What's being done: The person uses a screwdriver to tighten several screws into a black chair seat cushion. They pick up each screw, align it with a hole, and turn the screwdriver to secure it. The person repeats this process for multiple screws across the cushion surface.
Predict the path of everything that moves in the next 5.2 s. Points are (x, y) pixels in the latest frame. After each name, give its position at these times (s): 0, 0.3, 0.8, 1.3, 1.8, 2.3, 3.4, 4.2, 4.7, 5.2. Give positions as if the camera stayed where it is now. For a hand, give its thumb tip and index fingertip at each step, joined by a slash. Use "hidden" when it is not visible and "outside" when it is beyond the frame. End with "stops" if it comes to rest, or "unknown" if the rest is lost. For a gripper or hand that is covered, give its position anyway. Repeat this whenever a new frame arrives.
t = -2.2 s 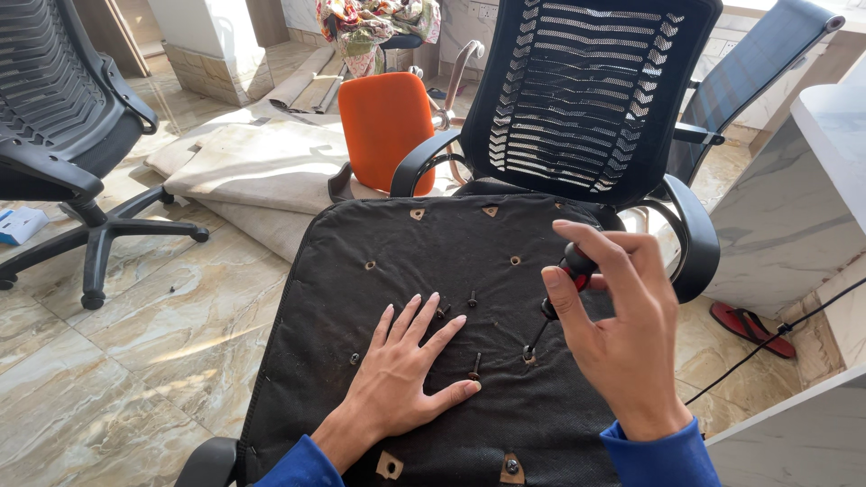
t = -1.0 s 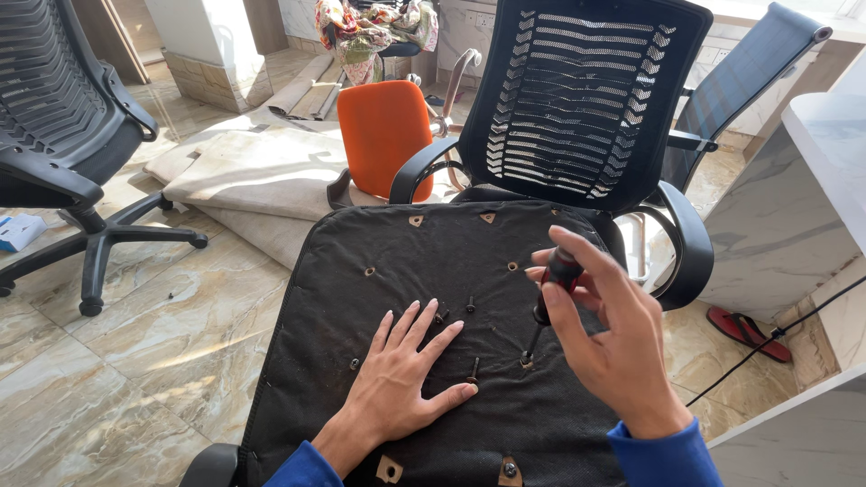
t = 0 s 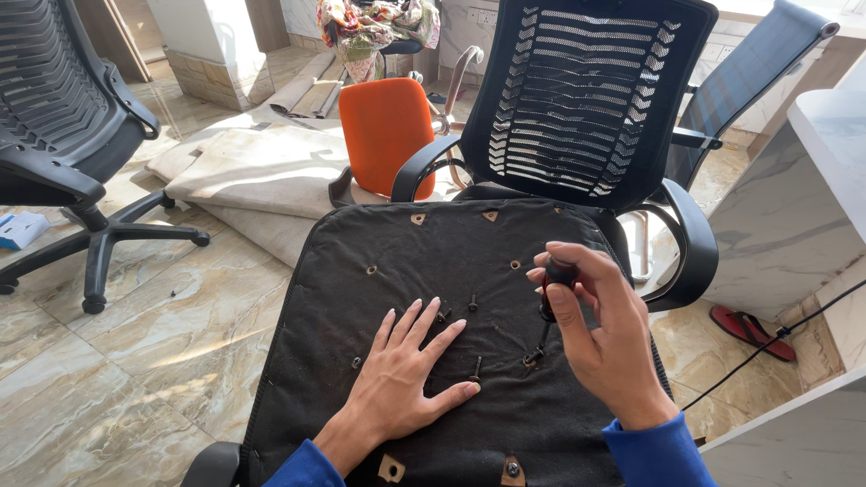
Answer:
red and black screwdriver: (552, 298) (590, 289) (564, 327) (556, 336) (557, 328) (551, 403) (548, 417) (538, 401) (539, 394) (547, 382)
short black screw: (533, 356) (533, 356) (532, 357) (533, 348) (524, 340) (497, 335) stops
left hand: (477, 392)/(456, 323) (477, 391)/(457, 322) (477, 391)/(457, 322) (476, 391)/(451, 317) (477, 391)/(454, 316) (508, 485)/(515, 448) (507, 474)/(515, 451) (499, 450)/(493, 375) stops
right hand: (551, 287)/(555, 249) (605, 264)/(617, 225) (531, 333)/(540, 311) (530, 347)/(546, 335) (522, 330)/(533, 312) (597, 379)/(534, 392) (607, 380)/(528, 408) (582, 391)/(518, 381) (591, 371)/(513, 384) (604, 366)/(525, 369)

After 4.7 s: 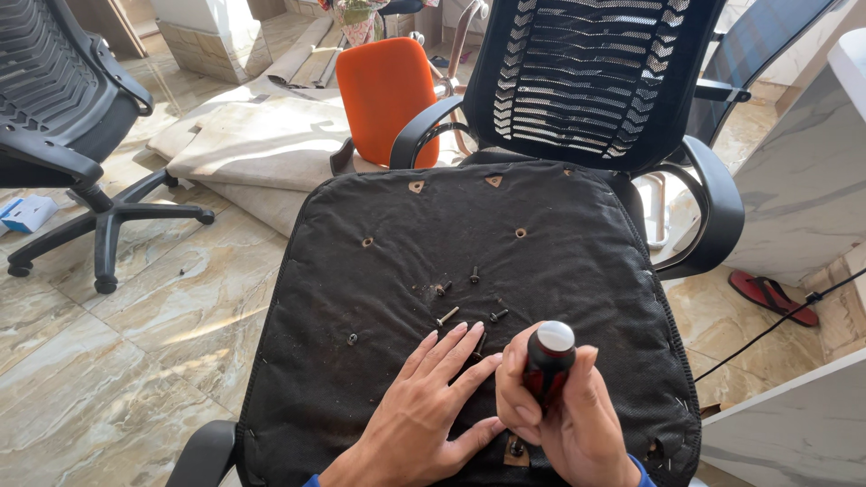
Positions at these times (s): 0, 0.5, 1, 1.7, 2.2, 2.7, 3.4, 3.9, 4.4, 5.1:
red and black screwdriver: (543, 373) (552, 360) (559, 355) (555, 359) (559, 356) (558, 347) (545, 362) (562, 362) (548, 355) (553, 354)
left hand: (503, 427)/(496, 353) (504, 426)/(498, 353) (504, 427)/(498, 353) (504, 427)/(499, 354) (504, 427)/(498, 355) (505, 426)/(499, 355) (503, 426)/(497, 354) (500, 451)/(505, 397) (516, 464)/(506, 442) (517, 463)/(511, 438)
right hand: (600, 348)/(515, 362) (616, 342)/(528, 347) (614, 332)/(533, 341) (606, 335)/(526, 350) (620, 337)/(531, 355) (610, 328)/(533, 322) (603, 352)/(518, 344) (618, 330)/(533, 356) (612, 341)/(525, 336) (604, 329)/(525, 342)

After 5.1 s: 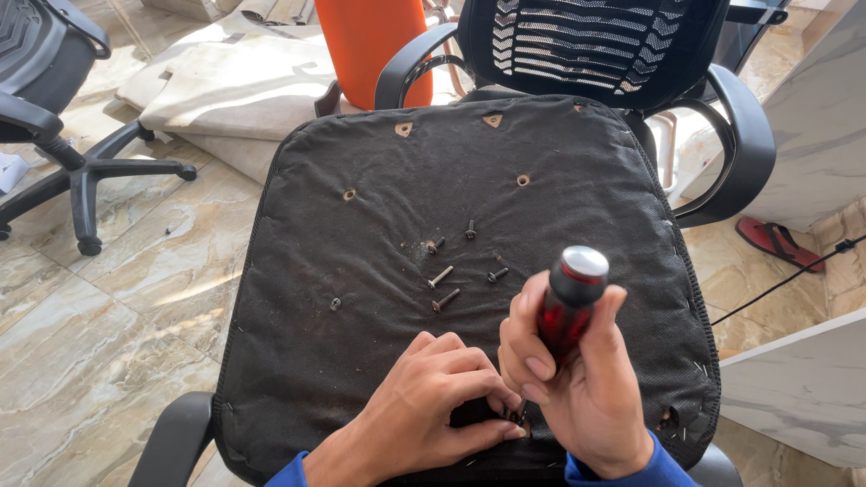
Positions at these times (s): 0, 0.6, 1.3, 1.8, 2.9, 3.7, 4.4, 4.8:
red and black screwdriver: (562, 322) (557, 320) (558, 324) (540, 325) (538, 305) (539, 322) stops
left hand: (518, 437)/(512, 410) (485, 369)/(465, 292) (498, 376)/(480, 299) stops
right hand: (625, 294)/(529, 308) (635, 298)/(526, 303) (626, 299)/(527, 313) (582, 321)/(509, 316) (584, 317)/(508, 303) (590, 324)/(503, 312) (593, 318)/(505, 331) (589, 313)/(505, 341)

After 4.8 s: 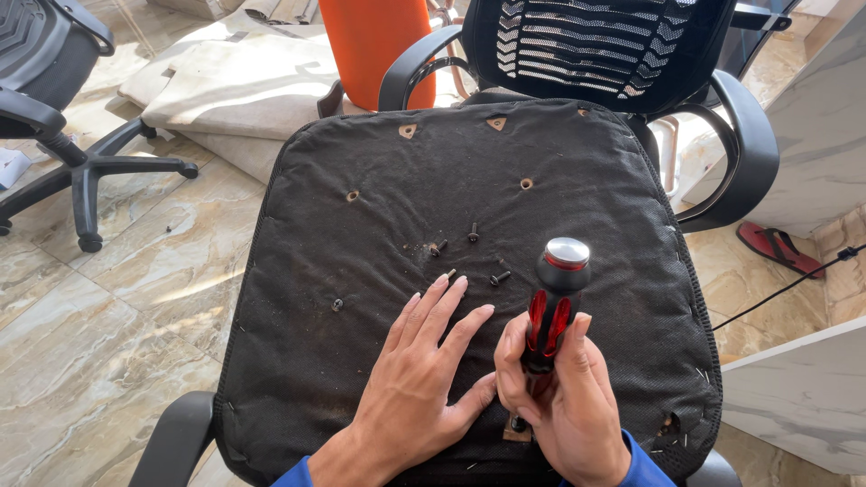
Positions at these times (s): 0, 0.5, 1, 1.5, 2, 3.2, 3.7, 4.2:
red and black screwdriver: (545, 330) (553, 319) (561, 321) (630, 293) (620, 285) (583, 383) (581, 391) (586, 394)
left hand: (497, 382)/(486, 305) (497, 380)/(485, 306) (495, 424)/(507, 382) (523, 445)/(519, 419) (533, 449)/(505, 421) (517, 445)/(521, 418) stops
right hand: (593, 318)/(509, 344) (605, 321)/(521, 318) (604, 322)/(521, 314) (678, 286)/(601, 273) (675, 287)/(598, 268) (648, 392)/(540, 394) (643, 396)/(539, 408) (650, 411)/(545, 410)

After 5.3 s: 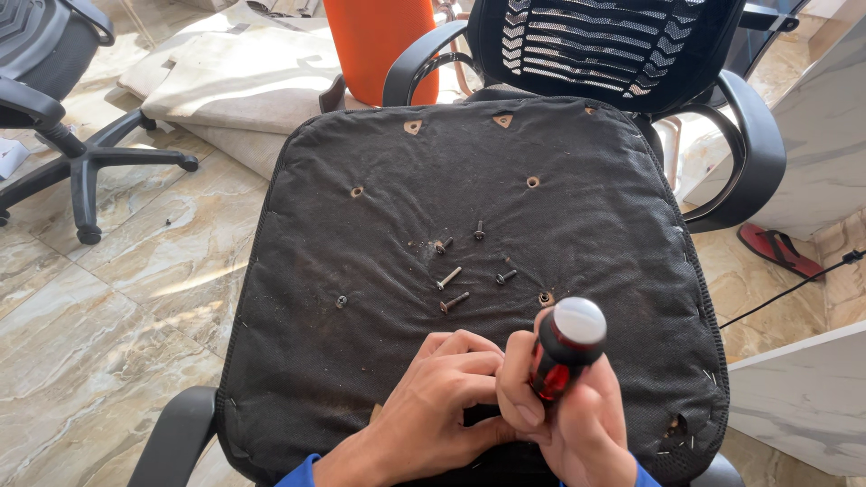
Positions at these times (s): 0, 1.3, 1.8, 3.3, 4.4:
red and black screwdriver: (555, 365) (570, 327) (567, 343) (554, 387) (560, 363)
left hand: (531, 439)/(522, 412) (529, 450)/(528, 402) (503, 447)/(510, 411) (510, 439)/(520, 408) (477, 392)/(508, 374)
right hand: (609, 399)/(533, 348) (617, 324)/(521, 318) (631, 347)/(529, 325) (616, 394)/(533, 365) (609, 372)/(525, 359)

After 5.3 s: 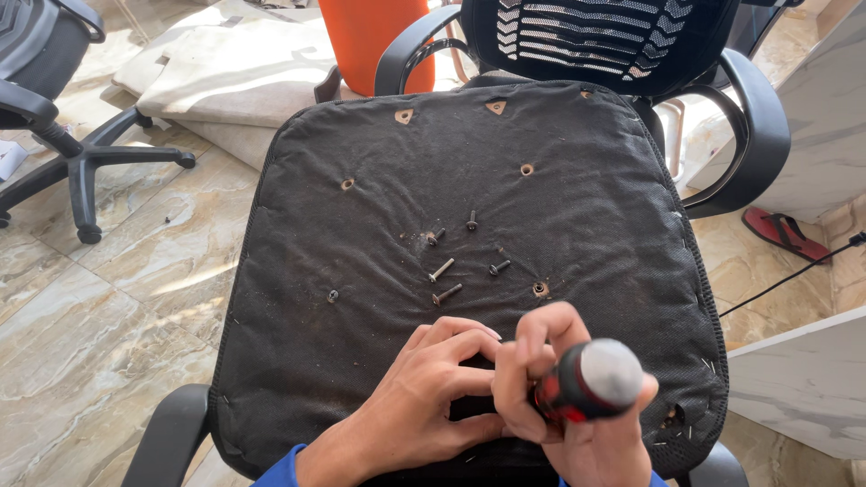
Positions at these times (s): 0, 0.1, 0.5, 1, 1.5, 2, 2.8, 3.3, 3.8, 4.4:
red and black screwdriver: (568, 390) (563, 366) (655, 312) (632, 276) (630, 280) (628, 281) (626, 281) (623, 283) (644, 269) (647, 273)
dark round-headed screw: hidden hidden (517, 416) (516, 420) (516, 415) (516, 416) (521, 428) (503, 407) (463, 322) (543, 284)
left hand: (511, 437)/(522, 399) (515, 437)/(523, 399) (524, 441)/(519, 410) (527, 446)/(526, 412) (521, 444)/(517, 424) (548, 447)/(502, 407) (519, 452)/(536, 433) (536, 433)/(497, 404) (474, 330)/(486, 300) (547, 291)/(543, 275)
right hand: (628, 377)/(535, 371) (620, 369)/(535, 374) (704, 291)/(620, 334) (687, 258)/(615, 259) (682, 256)/(619, 261) (676, 255)/(615, 261) (676, 254)/(616, 263) (675, 250)/(615, 260) (672, 255)/(621, 242) (673, 248)/(624, 243)

